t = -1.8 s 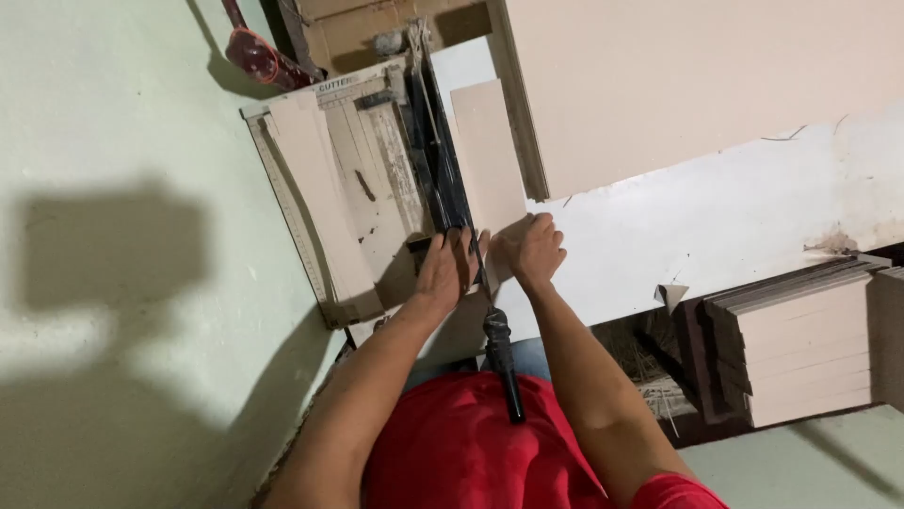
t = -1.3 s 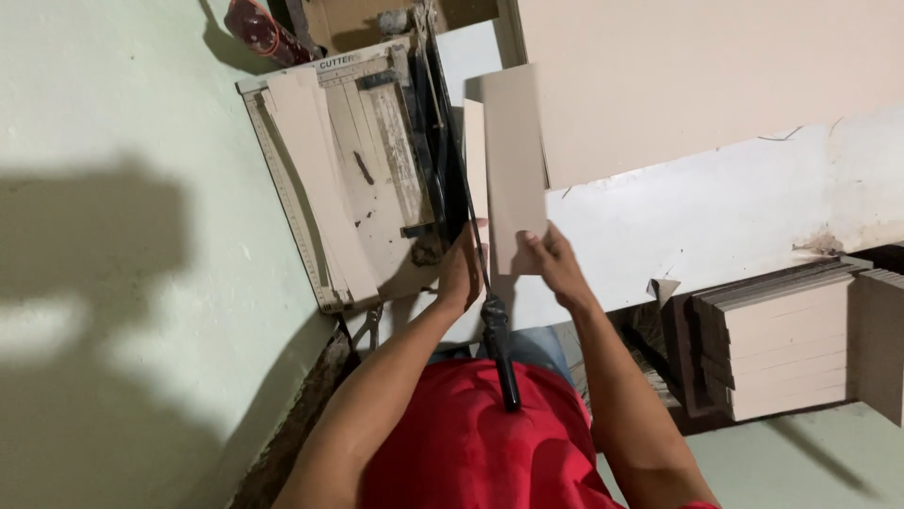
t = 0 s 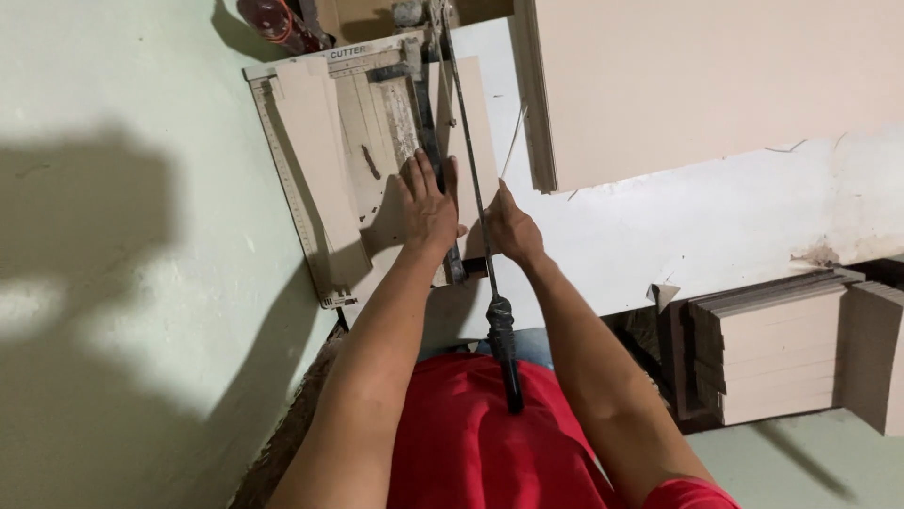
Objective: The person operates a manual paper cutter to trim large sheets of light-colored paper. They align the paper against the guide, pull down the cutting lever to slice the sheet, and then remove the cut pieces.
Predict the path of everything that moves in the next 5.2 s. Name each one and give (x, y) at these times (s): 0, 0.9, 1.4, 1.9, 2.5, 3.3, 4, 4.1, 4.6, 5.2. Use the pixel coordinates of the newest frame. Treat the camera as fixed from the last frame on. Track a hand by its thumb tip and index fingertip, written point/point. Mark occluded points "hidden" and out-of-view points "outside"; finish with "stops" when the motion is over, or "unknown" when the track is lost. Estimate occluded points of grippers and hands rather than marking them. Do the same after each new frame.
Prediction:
narrow beige paper piece: (469, 153) (489, 157) (486, 150) (477, 167) (460, 157) (454, 154) (459, 157) (454, 163) (274, 244) (288, 191)
beige paper strip: hidden (451, 140) (348, 200) (321, 149) (323, 158) (323, 158) (323, 158) (323, 158) (323, 158) hidden
left hand: (467, 229)/(451, 159) (465, 231)/(453, 160) (401, 273)/(401, 280) (363, 242)/(363, 246) (465, 230)/(451, 161) (453, 233)/(445, 166) (498, 244)/(478, 220) (491, 241)/(479, 229) (410, 270)/(410, 255) (255, 126)/(250, 128)
right hand: (493, 217)/(500, 185) (475, 341)/(512, 287) (491, 228)/(514, 212) (485, 233)/(493, 230) (490, 220)/(479, 210) (483, 337)/(498, 296) (489, 378)/(505, 312) (503, 390)/(511, 326) unknown

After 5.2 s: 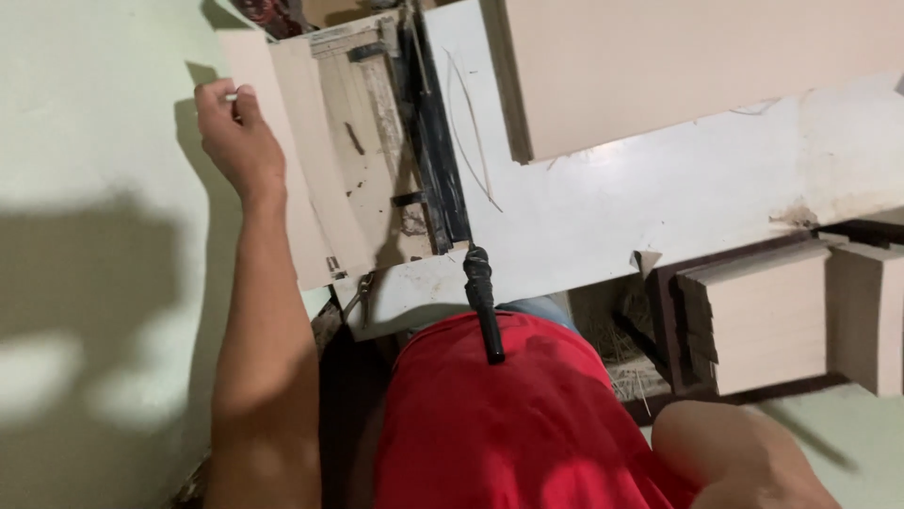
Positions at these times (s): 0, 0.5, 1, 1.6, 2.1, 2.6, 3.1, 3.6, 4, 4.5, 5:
large beige paper sheet: (699, 59) (699, 59) (699, 59) (753, 24) (680, 96) (644, 91) (620, 85) (623, 86) (625, 80) (625, 80) (662, 107)
narrow beige paper piece: (275, 156) (310, 149) hidden hidden hidden hidden hidden hidden hidden hidden hidden
beige paper strip: hidden hidden hidden hidden hidden hidden hidden hidden (434, 124) (404, 145) (298, 141)
left hand: (241, 88)/(237, 91) (357, 142)/(280, 139) (374, 161)/(304, 117) (490, 114)/(483, 79) (415, 207)/(405, 181) (428, 180)/(417, 149) (446, 191)/(431, 125) (447, 198)/(425, 128) (439, 195)/(428, 126) (437, 210)/(426, 223) (369, 220)/(351, 211)
right hand: (707, 455)/(659, 439) (580, 250)/(574, 230) (590, 138)/(598, 142) (639, 116)/(640, 130) (530, 221)/(528, 237) (499, 210)/(494, 227) (496, 206)/(491, 224) (447, 285)/(481, 237) (469, 291)/(487, 245) (501, 234)/(507, 222) (589, 203)/(592, 217)

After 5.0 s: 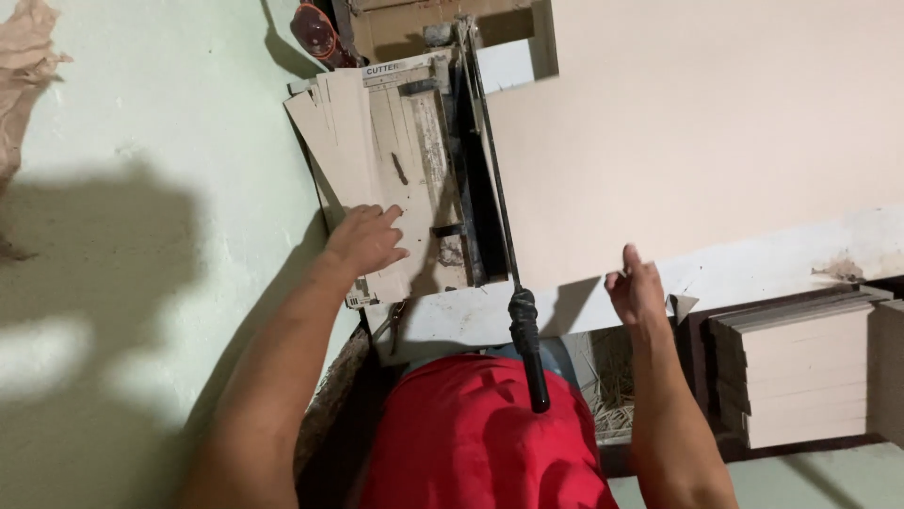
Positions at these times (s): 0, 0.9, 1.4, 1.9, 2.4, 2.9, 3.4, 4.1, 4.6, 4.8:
black-handled cutter lever: (510, 254) (500, 247) (493, 231) (504, 257) (502, 257) (502, 257) (502, 257) (497, 231) (503, 256) (503, 256)
large beige paper sheet: (706, 156) (681, 140) (700, 137) (700, 137) (720, 138) (720, 144) (687, 144) (701, 145) stops
beige paper strip: hidden hidden (471, 159) (477, 161) (354, 161) (351, 166) (350, 167) (350, 167) hidden hidden
beige paper strip: hidden hidden hidden hidden hidden hidden hidden (474, 171) (391, 172) (338, 158)
left hand: (405, 252)/(387, 241) (472, 233)/(462, 172) (473, 233)/(466, 169) (484, 236)/(486, 208) (383, 254)/(382, 250) (370, 203)/(327, 163) (484, 230)/(468, 171) (475, 230)/(467, 168) (427, 256)/(426, 268) (376, 252)/(374, 236)
right hand: (625, 245)/(627, 259) (478, 337)/(519, 282) (502, 324)/(516, 285) (498, 342)/(527, 288) (625, 244)/(622, 249) (602, 244)/(604, 253) (559, 242)/(556, 258) (501, 323)/(518, 281) (592, 256)/(599, 263) (620, 235)/(619, 248)

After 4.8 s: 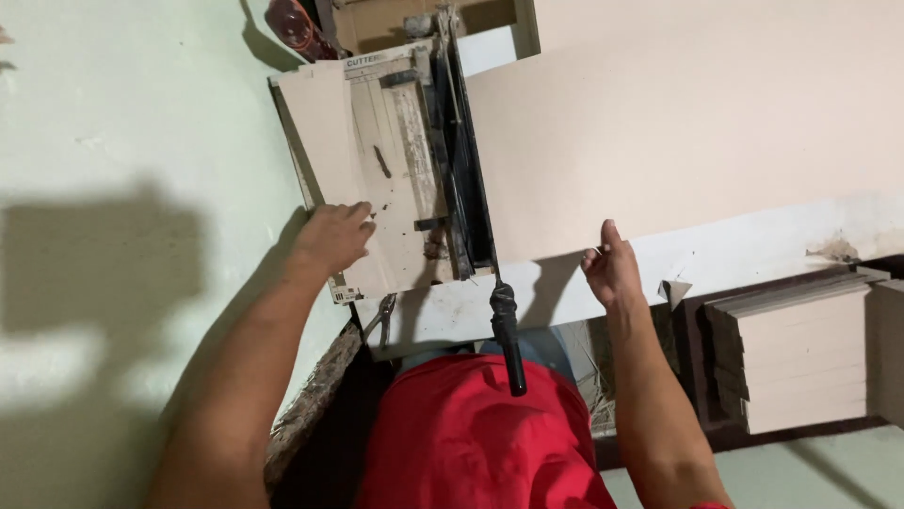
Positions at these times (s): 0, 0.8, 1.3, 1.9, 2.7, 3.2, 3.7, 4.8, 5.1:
black-handled cutter lever: (492, 246) (492, 246) (489, 225) (495, 248) stops
large beige paper sheet: (692, 134) (666, 131) (696, 132) (696, 132) (679, 139) (671, 135) (674, 127) (703, 126) (713, 130)
beige paper strip: hidden hidden (467, 160) (436, 173) (342, 163) (338, 159) (337, 153) hidden hidden
beige paper strip: hidden hidden hidden hidden hidden hidden hidden (465, 180) (352, 161)
left hand: (365, 246)/(363, 230) (468, 232)/(456, 167) (467, 233)/(457, 166) (453, 254)/(446, 262) (362, 183)/(303, 153) (368, 190)/(340, 147) (467, 224)/(454, 163) (467, 220)/(479, 219) (387, 251)/(389, 250)
right hand: (609, 224)/(610, 238) (554, 233)/(548, 255) (496, 320)/(507, 275) (592, 236)/(607, 240) (573, 232)/(570, 242) (572, 232)/(568, 243) (537, 242)/(540, 254) (532, 291)/(531, 267) (614, 223)/(616, 239)

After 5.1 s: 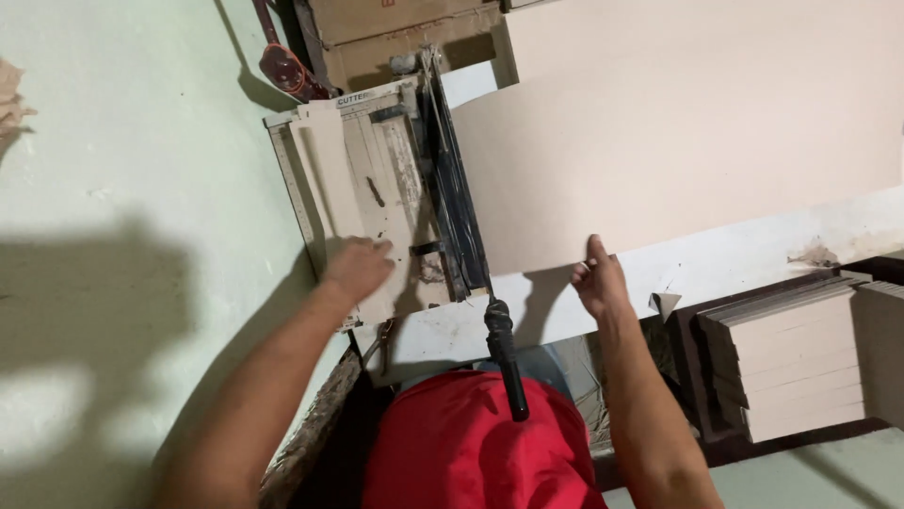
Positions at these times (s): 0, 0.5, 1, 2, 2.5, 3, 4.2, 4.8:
black-handled cutter lever: (483, 266) (483, 266) (476, 246) (484, 269) (484, 269) (477, 238) (485, 265) (480, 256)
large beige paper sheet: (678, 144) (643, 142) (647, 137) (666, 151) (637, 147) (650, 143) (630, 156) (628, 143)
beige paper strip: hidden hidden (446, 178) (326, 192) (325, 190) (325, 190) hidden hidden
beige paper strip: hidden hidden hidden hidden hidden (449, 178) (333, 189) (333, 189)
left hand: (378, 276)/(379, 275) (463, 250)/(444, 187) (458, 254)/(444, 189) (373, 278)/(371, 271) (460, 250)/(441, 185) (458, 250)/(443, 185) (429, 249)/(427, 207) (455, 247)/(441, 188)
right hand: (595, 236)/(599, 250) (553, 241)/(549, 255) (482, 342)/(497, 296) (585, 242)/(587, 256) (538, 249)/(534, 269) (488, 325)/(497, 291) (569, 246)/(574, 258) (466, 345)/(497, 292)

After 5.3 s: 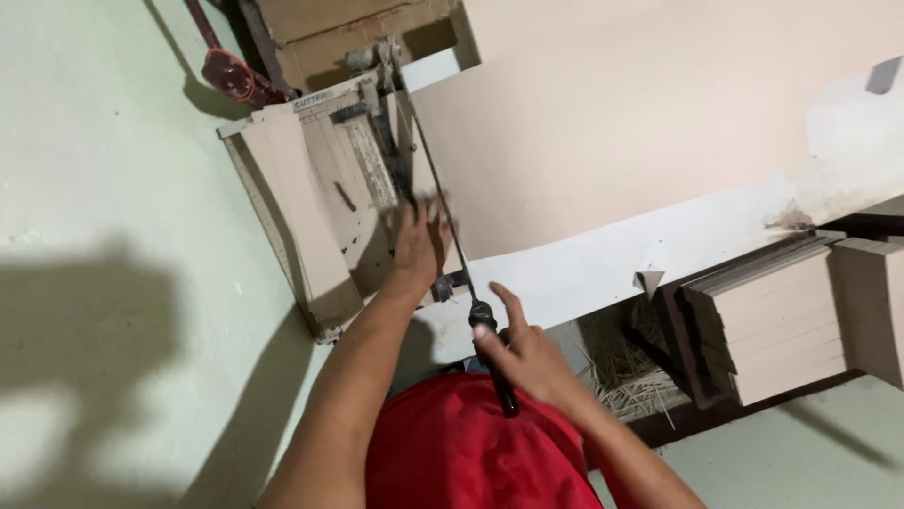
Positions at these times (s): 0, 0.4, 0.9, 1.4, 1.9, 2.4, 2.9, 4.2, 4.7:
black-handled cutter lever: (463, 266) (467, 265) (467, 265) (467, 265) (458, 251) (455, 233) (463, 262) (460, 259) (462, 267)
large beige paper sheet: (614, 130) (620, 129) (604, 153) (582, 136) (583, 134) (598, 131) (598, 131) (569, 139) (575, 140)
beige paper strip: (427, 177) (308, 195) (296, 198) (296, 198) (296, 198) (296, 198) hidden hidden hidden
beige paper strip: hidden hidden hidden hidden hidden (421, 177) (386, 203) (308, 199) (308, 199)
left hand: (457, 235)/(447, 221) (361, 283)/(364, 291) (416, 234)/(407, 204) (440, 239)/(414, 181) (434, 242)/(412, 183) (437, 243)/(414, 179) (431, 273)/(430, 285) (433, 247)/(410, 189) (448, 241)/(437, 195)
right hand: (478, 330)/(491, 293) (578, 220)/(579, 232) (554, 251)/(555, 263) (541, 233)/(541, 249) (466, 345)/(481, 295) (482, 331)/(485, 287) (549, 233)/(571, 234) (474, 364)/(486, 302) (476, 365)/(503, 296)

